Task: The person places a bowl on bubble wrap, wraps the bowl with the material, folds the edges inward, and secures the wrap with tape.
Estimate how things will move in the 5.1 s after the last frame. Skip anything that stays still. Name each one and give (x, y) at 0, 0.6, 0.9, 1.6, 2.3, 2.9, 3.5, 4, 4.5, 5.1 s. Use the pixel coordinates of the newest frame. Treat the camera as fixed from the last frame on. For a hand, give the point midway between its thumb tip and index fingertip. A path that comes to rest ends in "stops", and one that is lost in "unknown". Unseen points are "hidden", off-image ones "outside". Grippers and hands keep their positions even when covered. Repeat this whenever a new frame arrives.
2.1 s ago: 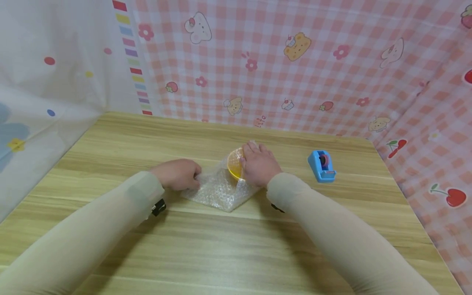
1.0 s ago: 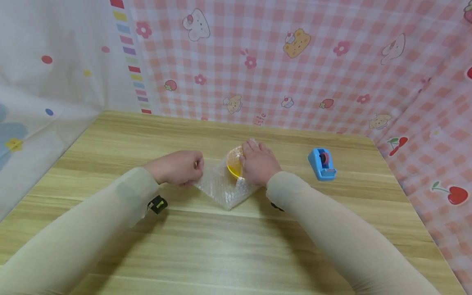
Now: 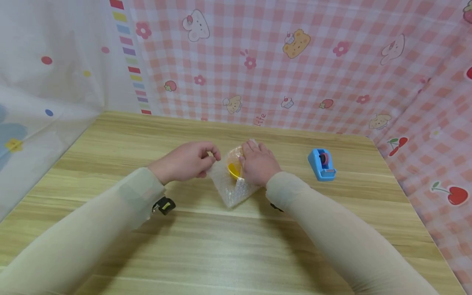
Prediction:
bubble wrap sheet around a yellow bowl: (235, 178) (239, 177) (240, 177) (240, 177) (242, 173) (243, 174) (247, 173) (247, 171) stops
left hand: (217, 161) (225, 155) (228, 158) (236, 158) (237, 156) (240, 162) (243, 162) (247, 164) (251, 164) (252, 160)

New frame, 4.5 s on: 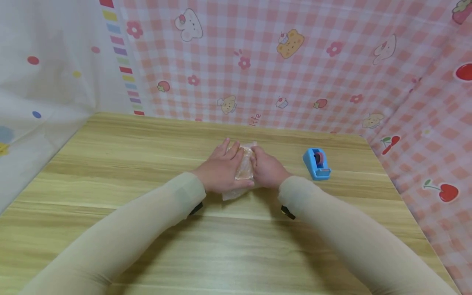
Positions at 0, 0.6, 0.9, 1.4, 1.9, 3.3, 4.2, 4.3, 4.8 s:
right hand: (249, 151) (250, 154) (251, 156) (252, 155) (261, 153) (318, 155) (318, 166) stops

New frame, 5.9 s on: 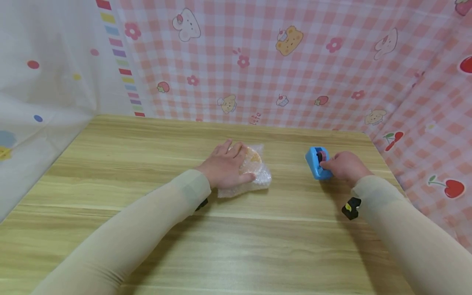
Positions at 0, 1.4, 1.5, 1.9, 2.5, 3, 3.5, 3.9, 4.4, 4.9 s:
right hand: (321, 166) (324, 162) (323, 162) (322, 160) (322, 162) (322, 167) (320, 175) (320, 178) stops

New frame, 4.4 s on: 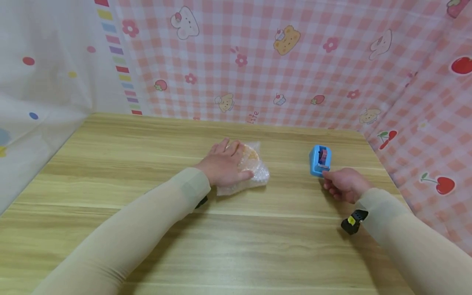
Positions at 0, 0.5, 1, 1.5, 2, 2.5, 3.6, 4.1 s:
piece of clear tape: (324, 168) (324, 169) (324, 168) (324, 168) (324, 168) (323, 170) (309, 171) (287, 166)
right hand: (317, 178) (317, 179) (317, 179) (317, 179) (318, 178) (317, 182) (303, 175) (283, 168)

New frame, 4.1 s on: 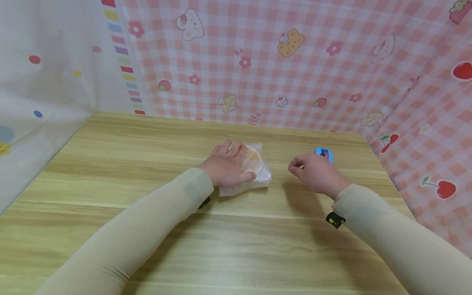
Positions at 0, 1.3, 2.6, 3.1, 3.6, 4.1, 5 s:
bubble wrap sheet around a yellow bowl: hidden (248, 169) (247, 180) (245, 184) (245, 184) (245, 184) (248, 173)
piece of clear tape: (290, 167) (253, 155) hidden hidden hidden hidden (247, 160)
right hand: (286, 169) (253, 158) (248, 164) (245, 163) (245, 162) (247, 162) (252, 160)

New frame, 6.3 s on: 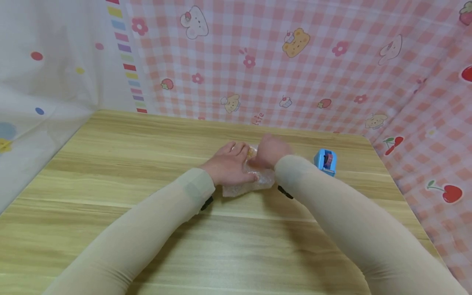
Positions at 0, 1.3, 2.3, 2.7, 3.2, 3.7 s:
right hand: (255, 155) (256, 160) (261, 160) (259, 162) (265, 152) (271, 149)

